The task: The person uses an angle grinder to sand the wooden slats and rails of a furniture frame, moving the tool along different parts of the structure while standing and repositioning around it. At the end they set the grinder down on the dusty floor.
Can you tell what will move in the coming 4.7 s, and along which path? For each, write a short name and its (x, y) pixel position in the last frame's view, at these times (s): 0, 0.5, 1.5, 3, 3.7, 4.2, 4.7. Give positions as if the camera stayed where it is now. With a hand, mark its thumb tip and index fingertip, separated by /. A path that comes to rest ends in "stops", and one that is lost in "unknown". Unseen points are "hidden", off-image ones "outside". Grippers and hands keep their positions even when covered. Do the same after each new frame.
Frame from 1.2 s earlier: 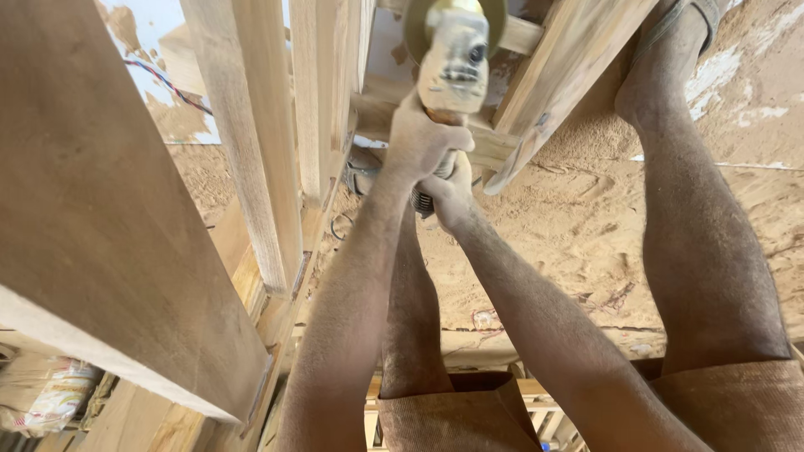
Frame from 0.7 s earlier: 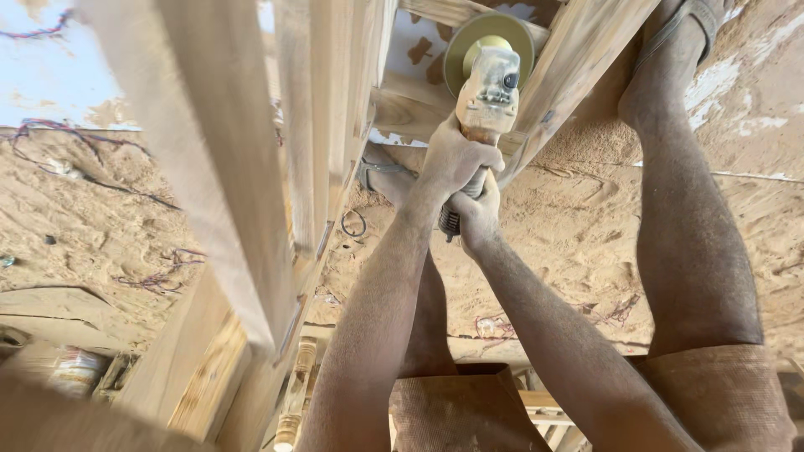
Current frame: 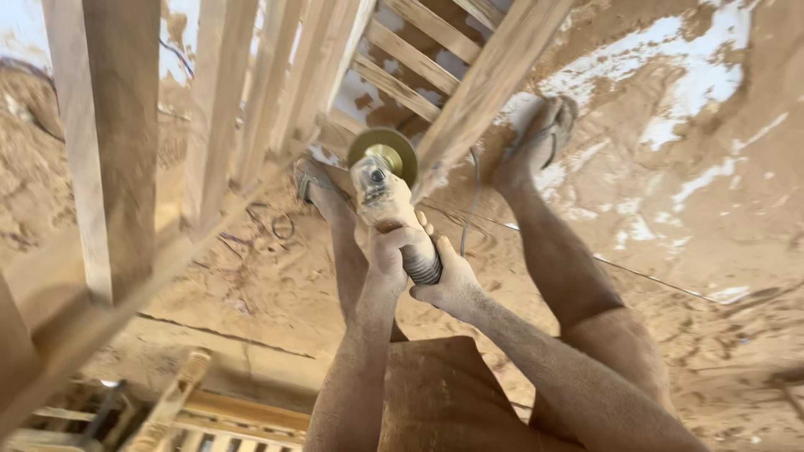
angle grinder: (391, 205) (492, 268) outside outside outside (796, 250) (746, 139)
black power cord: (471, 207) (471, 207) (471, 207) (528, 322) (524, 390) (509, 345) (525, 227)
left hand: (418, 236)/(415, 210) (544, 293)/(540, 258) outside outside outside outside outside/(539, 450)
right hand: (412, 292)/(428, 247) (515, 354)/(514, 284) outside outside outside (751, 274)/(759, 280) (702, 165)/(752, 156)

